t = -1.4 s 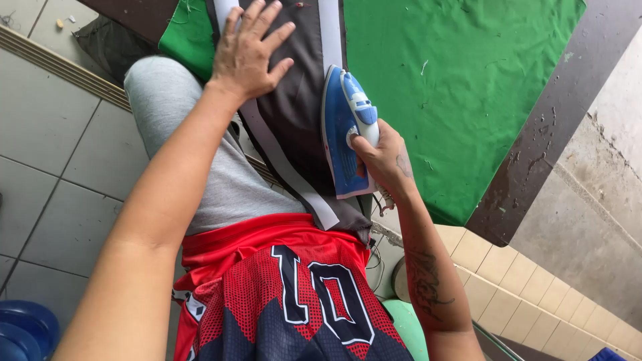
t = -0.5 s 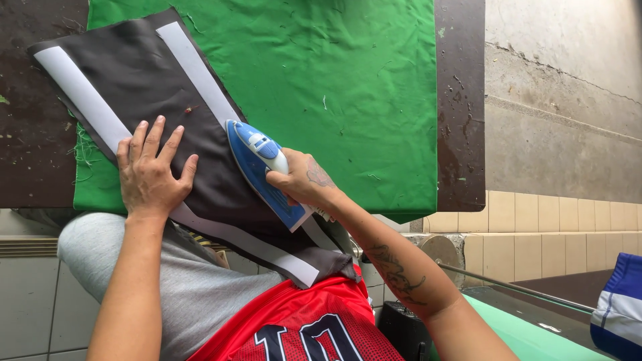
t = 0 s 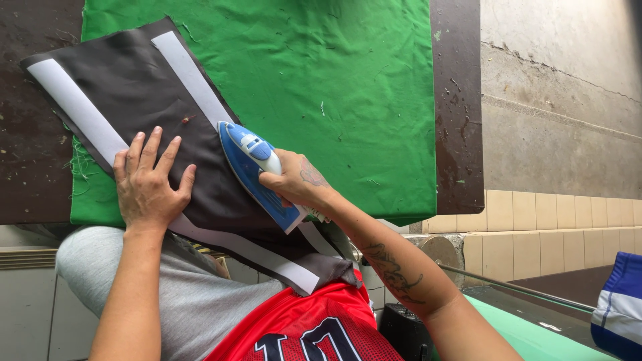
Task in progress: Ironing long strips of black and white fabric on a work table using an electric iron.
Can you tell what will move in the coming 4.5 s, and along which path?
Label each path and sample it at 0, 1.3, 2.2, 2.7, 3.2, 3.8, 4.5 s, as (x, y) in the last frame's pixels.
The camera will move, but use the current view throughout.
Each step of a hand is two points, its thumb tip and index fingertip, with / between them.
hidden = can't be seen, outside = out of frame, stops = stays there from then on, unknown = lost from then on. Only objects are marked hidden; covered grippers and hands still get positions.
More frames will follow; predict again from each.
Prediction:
blue and white electric iron: (258, 173) (241, 155) (235, 150) (234, 146) (297, 86) (383, 140) (390, 137)
left hand: (191, 165)/(177, 138) (190, 163)/(176, 139) (188, 162)/(173, 137) (183, 160)/(156, 135) (176, 162)/(160, 141) (175, 162)/(161, 143) (156, 164)/(144, 149)
right hand: (266, 177)/(268, 176) (252, 162)/(258, 162) (247, 155)/(253, 155) (238, 153)/(245, 153) (302, 115)/(303, 109) (362, 169)/(368, 160) (313, 231)/(319, 219)

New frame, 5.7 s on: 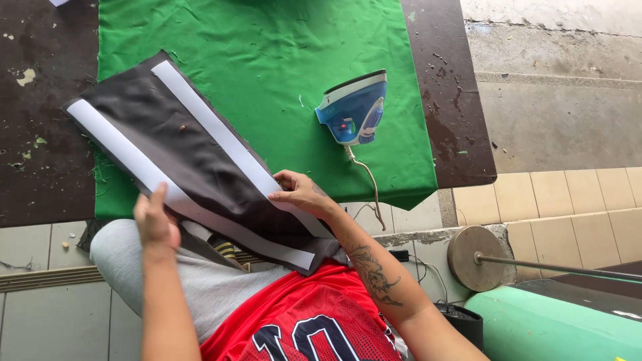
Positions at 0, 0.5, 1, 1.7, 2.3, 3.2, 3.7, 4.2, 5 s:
black fabric panel with white strips: (196, 160) (199, 163) (160, 86) (167, 95) (189, 140) (166, 105) (169, 102) (190, 118) (220, 151)
left hand: (156, 197)/(152, 191) (152, 76)/(138, 75) (89, 47)/(50, 46) (215, 198)/(182, 183) (179, 197)/(179, 177) (239, 160)/(222, 137) (229, 134)/(211, 112) (224, 133)/(205, 109) (290, 179)/(286, 171)
right hand: (265, 198)/(265, 183) (266, 202)/(268, 189) (256, 200)/(255, 184) (246, 202)/(249, 192) (261, 208)/(254, 204) (290, 197)/(294, 185) (288, 195)/(294, 188) (289, 189)/(304, 180) (353, 166)/(365, 160)

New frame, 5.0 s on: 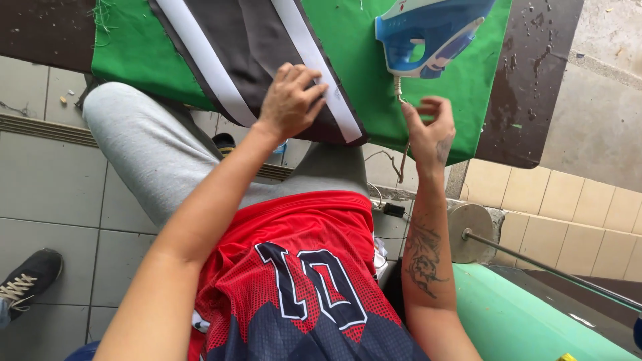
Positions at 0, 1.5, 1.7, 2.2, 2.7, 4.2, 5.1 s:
blue and white electric iron: (429, 35) (380, 144) (376, 141) (376, 130) (369, 131) (359, 123) (354, 111)
black fabric panel with white strips: (256, 35) outside stops
left hand: (326, 97)/(324, 86) (320, 78)/(316, 44) (320, 85)/(318, 53) (320, 61)/(311, 23) (305, 48)/(288, 8) (292, 25)/outside (293, 25)/outside
right hand: (406, 104)/(421, 100) (382, 152)/(392, 154) (377, 152)/(384, 143) (375, 136)/(385, 128) (368, 131)/(380, 128) (357, 123)/(373, 121) (351, 111)/(365, 109)

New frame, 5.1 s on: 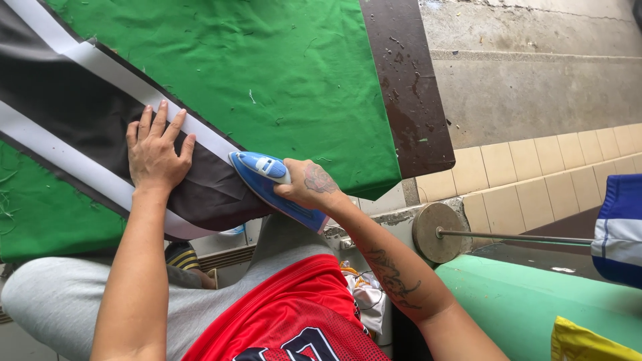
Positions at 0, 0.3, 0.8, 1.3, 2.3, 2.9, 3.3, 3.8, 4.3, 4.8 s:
blue and white electric iron: (275, 187) (272, 185) (265, 181) (256, 175) (247, 169) (234, 167) (228, 165) (230, 160) stops
left hand: (193, 135)/(184, 112) (192, 134)/(183, 111) (188, 133)/(178, 112) (177, 129)/(170, 112) (167, 129)/(162, 112) (159, 131)/(150, 112) stops
right hand: (272, 188)/(285, 180) (271, 186)/(282, 177) (262, 181)/(275, 173) (253, 176)/(265, 168) (241, 167)/(256, 159) (239, 163)/(249, 161) (232, 159)/(239, 159) (233, 156)/(238, 154) (224, 156)/(237, 148) (222, 153)/(235, 147)

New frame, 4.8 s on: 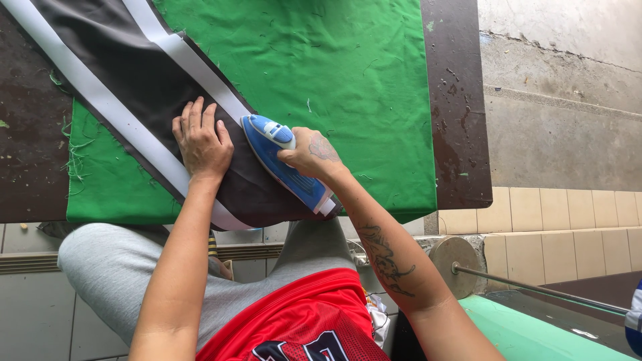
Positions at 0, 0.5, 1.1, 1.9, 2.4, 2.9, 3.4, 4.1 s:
blue and white electric iron: (282, 160) (281, 157) (284, 126) (325, 177) stops
left hand: (219, 123)/(214, 106) (219, 123)/(211, 105) (164, 123)/(154, 107) (91, 176)/(88, 166) stops
right hand: (278, 155)/(290, 152) (277, 152)/(287, 150) (295, 142)/(297, 143) (326, 210)/(349, 191) (125, 333)/(116, 329) (147, 354)/(164, 335) (147, 349)/(159, 336) (149, 355)/(163, 337)

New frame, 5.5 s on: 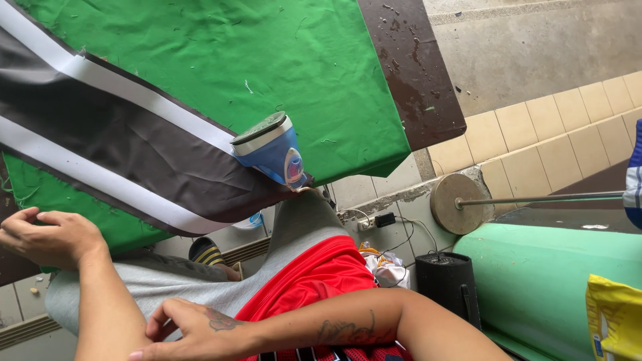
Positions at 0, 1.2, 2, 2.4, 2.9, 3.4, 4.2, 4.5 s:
blue and white electric iron: (271, 150) (271, 150) (271, 150) (271, 150) (271, 150) (271, 150) (272, 129) (347, 141)
black fabric panel with white strips: (90, 125) (90, 125) (90, 125) (90, 125) (90, 125) (90, 125) (151, 166) (177, 170)
left hand: (43, 224)/(35, 218) (45, 226)/(36, 215) (43, 225)/(32, 214) (48, 226)/(35, 215) (47, 228)/(38, 215) (49, 227)/(39, 215) (259, 208)/(253, 202) (271, 197)/(264, 201)
right hand: (137, 354)/(155, 337) (91, 306)/(131, 297) (105, 297)/(115, 273) (105, 301)/(115, 271) (113, 297)/(113, 265) (253, 278)/(254, 280) (281, 158)/(287, 157) (352, 160)/(361, 164)

